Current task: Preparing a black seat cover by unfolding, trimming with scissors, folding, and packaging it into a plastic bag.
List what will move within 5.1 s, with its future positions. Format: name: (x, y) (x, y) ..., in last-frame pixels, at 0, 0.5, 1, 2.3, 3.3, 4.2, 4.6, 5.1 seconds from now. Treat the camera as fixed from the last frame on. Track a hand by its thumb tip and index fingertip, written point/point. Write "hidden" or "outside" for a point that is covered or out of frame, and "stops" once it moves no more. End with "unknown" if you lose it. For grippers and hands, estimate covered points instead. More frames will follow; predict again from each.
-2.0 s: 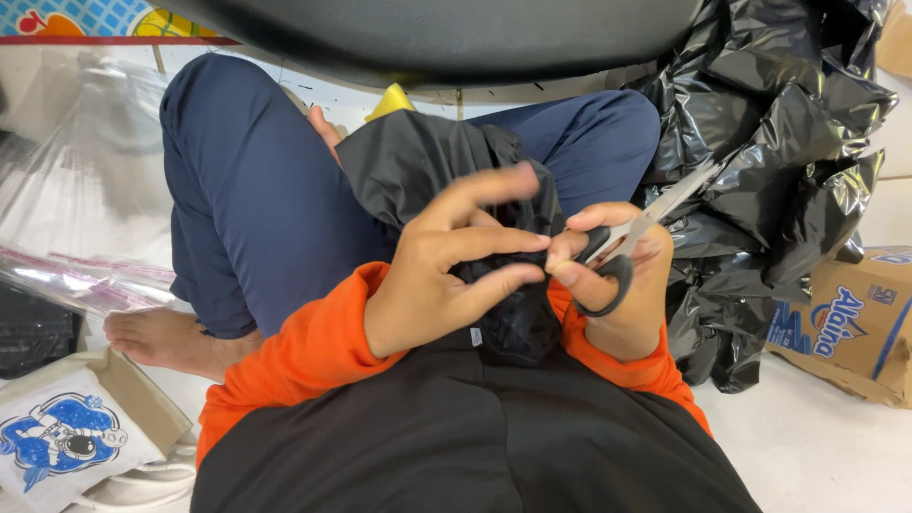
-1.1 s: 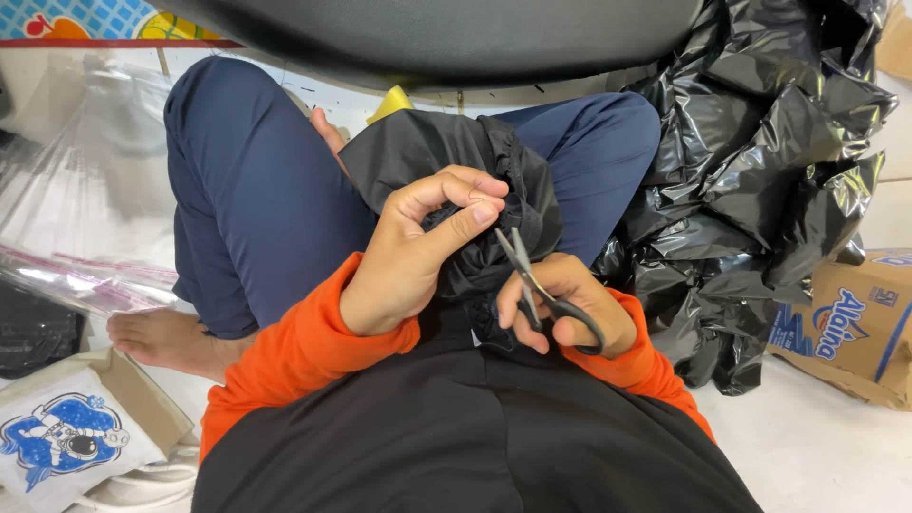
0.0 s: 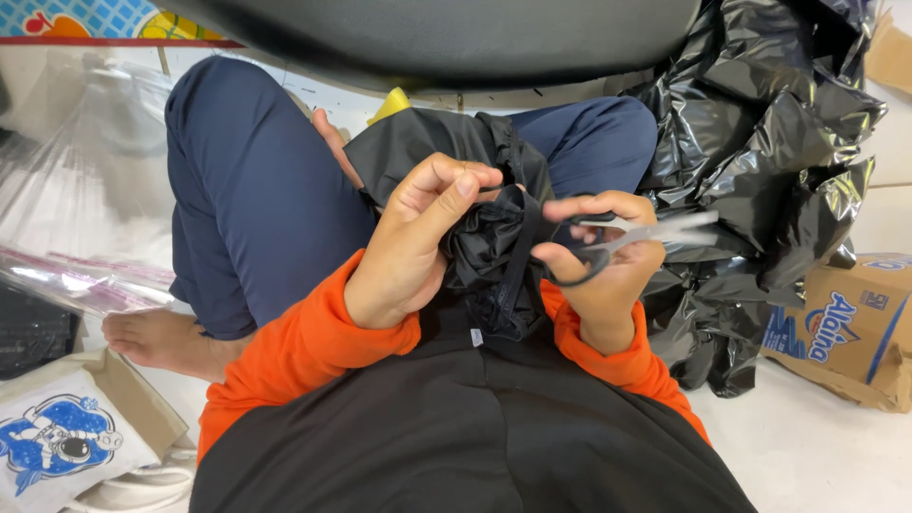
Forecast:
black-handled scissors: (621, 238) (608, 241) (638, 205) (600, 249) (614, 272) (612, 284) (544, 274) (520, 274)
black fabric seat cover: (467, 214) (474, 189) (476, 215) (460, 205) (461, 201) (468, 184) (458, 176) (457, 166)
left hand: (468, 182)/(476, 191) (489, 251)/(479, 146) (479, 251)/(489, 260) (496, 244)/(503, 254) (498, 235)/(507, 240) (520, 236)/(531, 238) (477, 194)/(488, 196) (472, 190)/(487, 195)
right hand: (534, 253)/(587, 211) (533, 263)/(565, 229) (576, 250)/(603, 208) (517, 252)/(558, 232) (535, 247)/(579, 241) (532, 255)/(566, 251) (613, 309)/(515, 329) (562, 300)/(500, 319)

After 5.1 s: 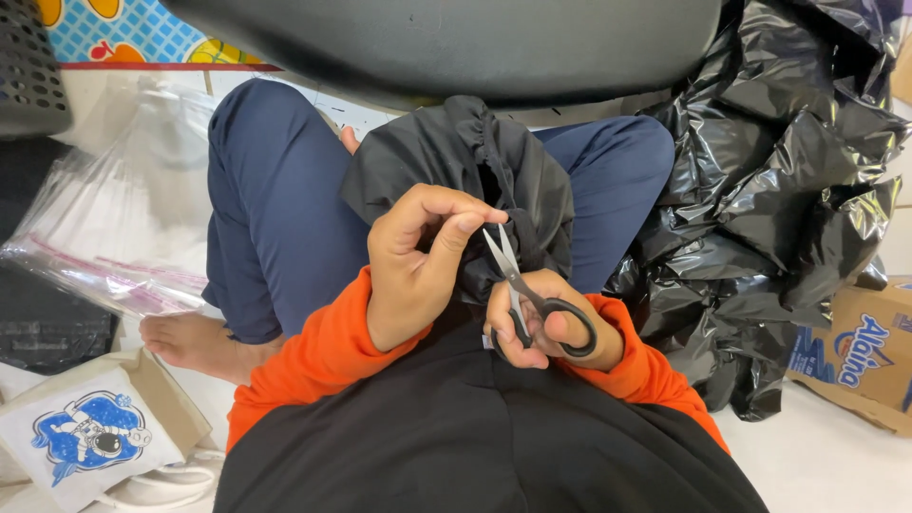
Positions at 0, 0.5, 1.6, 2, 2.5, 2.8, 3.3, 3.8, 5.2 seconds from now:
black-handled scissors: (524, 289) (519, 285) (575, 256) (685, 226) (611, 216) (628, 213) (652, 206) (682, 199) (658, 260)
black fabric seat cover: (463, 182) (464, 178) (458, 183) (460, 187) (463, 195) (460, 189) (476, 239) (476, 224) (463, 227)
left hand: (477, 206)/(492, 211) (475, 213)/(481, 221) (462, 207)/(471, 217) (451, 199)/(460, 211) (342, 167)/(390, 188) (513, 266)/(510, 206) (476, 254)/(499, 266) (497, 300)/(501, 266) (473, 282)/(482, 277)
right hand: (564, 317)/(505, 333) (540, 318)/(498, 328) (507, 232)/(543, 211) (603, 198)/(635, 187) (538, 242)/(560, 203) (556, 240)/(577, 207) (582, 229)/(606, 209) (616, 205)/(642, 183) (564, 285)/(614, 207)

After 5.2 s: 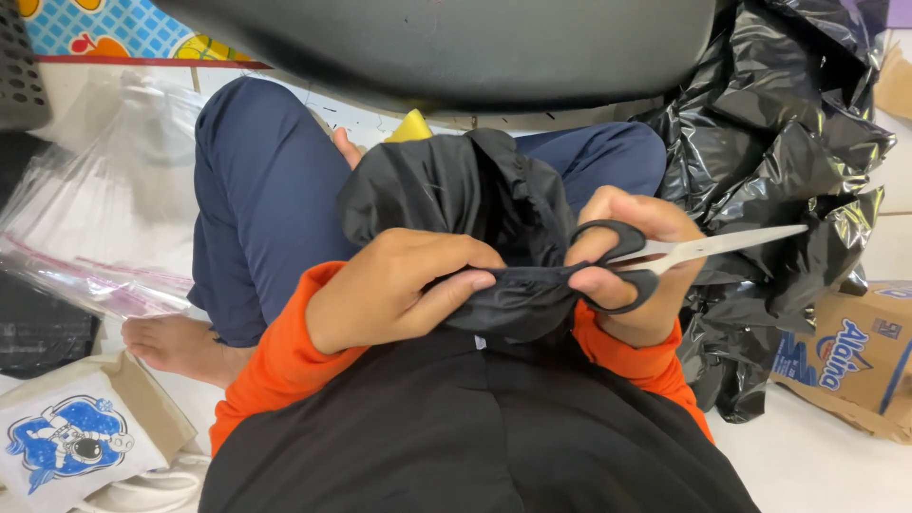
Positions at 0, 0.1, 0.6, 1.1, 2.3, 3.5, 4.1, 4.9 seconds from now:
black-handled scissors: (663, 255) (686, 253) (841, 208) (739, 233) (821, 150) (787, 159) (878, 219) (839, 266)
black fabric seat cover: (470, 221) (477, 207) (570, 203) (510, 172) (556, 178) (515, 195) (550, 246) (542, 175)
left hand: (479, 276)/(489, 271) (466, 255)/(485, 235) (420, 224)/(429, 203) (498, 195)/(526, 206) (406, 218)/(430, 196) (407, 196)/(442, 161) (424, 281)/(506, 193) (528, 215)/(540, 191)
right hand: (569, 280)/(621, 202) (596, 279)/(659, 201) (818, 201)/(856, 153) (623, 253)/(719, 141) (813, 169)/(800, 138) (718, 205)/(750, 144) (798, 221)/(888, 181) (734, 297)/(801, 193)

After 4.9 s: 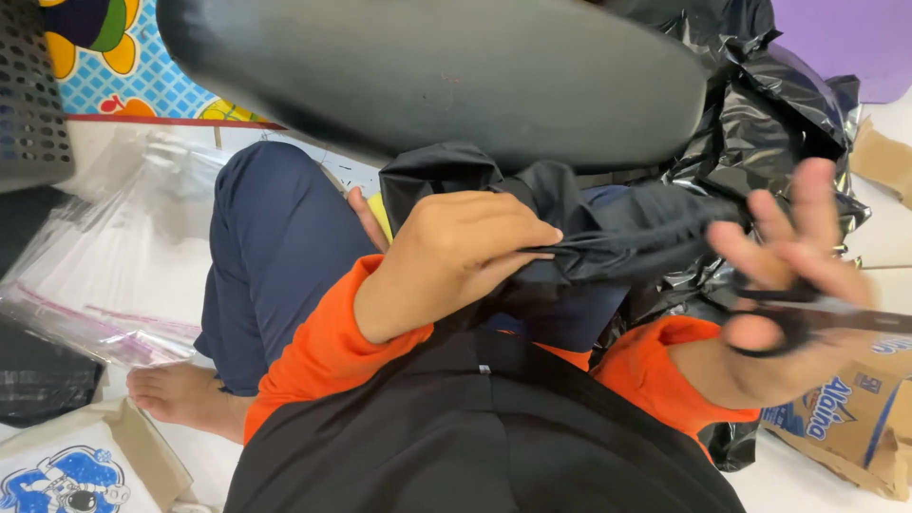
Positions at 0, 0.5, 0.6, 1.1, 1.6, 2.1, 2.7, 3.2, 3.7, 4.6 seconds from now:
black-handled scissors: (812, 313) (753, 264) (811, 262) (873, 266) (891, 278) (889, 271) (892, 269) (821, 187) (731, 278) (608, 308)
black fabric seat cover: (556, 228) (552, 222) (565, 227) (611, 251) (603, 242) (582, 231) (578, 237) (548, 230) (495, 230) (521, 221)
left hand: (542, 262)/(555, 242) (536, 258)/(545, 236) (538, 249)/(543, 220) (538, 325)/(551, 304) (454, 228)/(475, 183) (448, 211)/(430, 204) (465, 241)/(466, 255) (471, 265)/(447, 284) (498, 231)/(495, 165) (522, 250)/(537, 219)
right hand: (725, 338)/(776, 250) (646, 281)/(740, 218) (725, 270)/(814, 216) (887, 249)/(905, 217) (911, 246)/outside outside/(876, 231) (882, 225)/(846, 222) (806, 171)/(813, 165) (702, 317)/(689, 247) (585, 369)/(576, 252)

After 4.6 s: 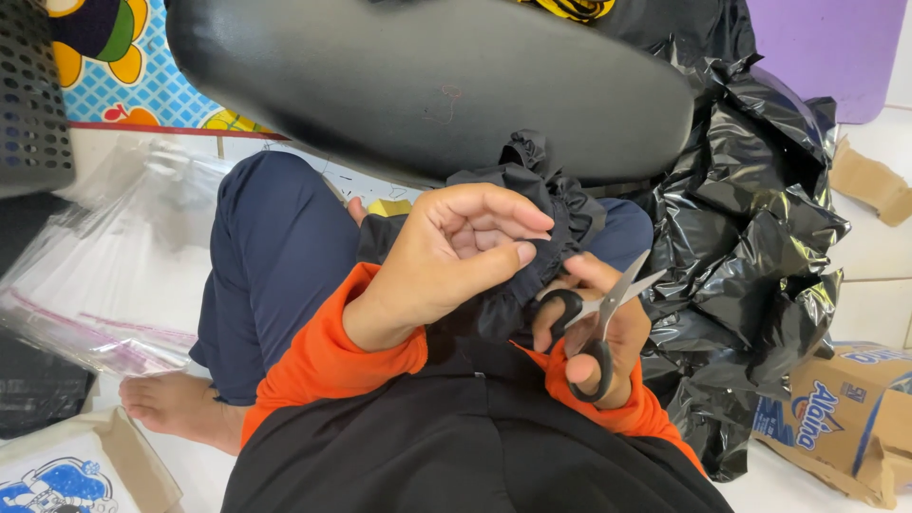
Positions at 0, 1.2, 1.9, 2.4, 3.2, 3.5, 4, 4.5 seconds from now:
black-handled scissors: (604, 313) (544, 289) (553, 278) (552, 276) (657, 287) (638, 294) (733, 290) (750, 313)
black fabric seat cover: (520, 228) (517, 215) (518, 208) (518, 208) (528, 215) (528, 215) (533, 229) (516, 227)
left hand: (521, 257)/(536, 226) (522, 254)/(522, 226) (538, 257)/(536, 231) (540, 255)/(537, 232) (529, 265)/(534, 234) (532, 261)/(543, 228) (539, 279)/(546, 264) (573, 270)/(606, 235)
right hand: (582, 373)/(572, 259) (499, 305)/(536, 263) (512, 281)/(545, 261) (516, 278)/(545, 267) (589, 299)/(600, 276) (578, 304)/(588, 282) (643, 279)/(695, 250) (644, 267)/(715, 267)

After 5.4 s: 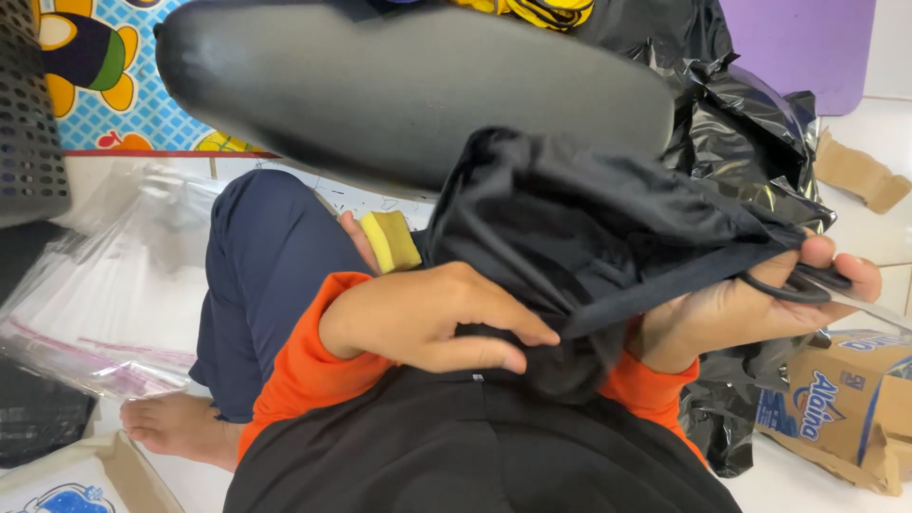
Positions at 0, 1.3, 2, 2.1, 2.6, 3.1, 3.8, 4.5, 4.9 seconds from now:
black-handled scissors: (826, 292) (857, 268) (621, 243) (607, 271) (584, 256) stops
black fabric seat cover: (584, 242) (566, 228) (365, 161) (365, 164) (368, 159) (391, 157) (444, 168) (471, 35) (433, 83)
left hand: (513, 343)/(540, 318) (371, 152)/(399, 138) (201, 136)/(139, 91) (197, 137)/(148, 83) (179, 144)/(169, 78) (150, 153)/(110, 90) (177, 197)/(164, 109) unknown
right hand: (801, 236)/(826, 252) (801, 225)/(866, 233) (604, 269)/(641, 265) (595, 291)/(629, 283) (607, 227)/(595, 193) (646, 159)/(658, 154) (746, 163)/(742, 148) (840, 99)/(850, 79) (690, 164)/(687, 153)

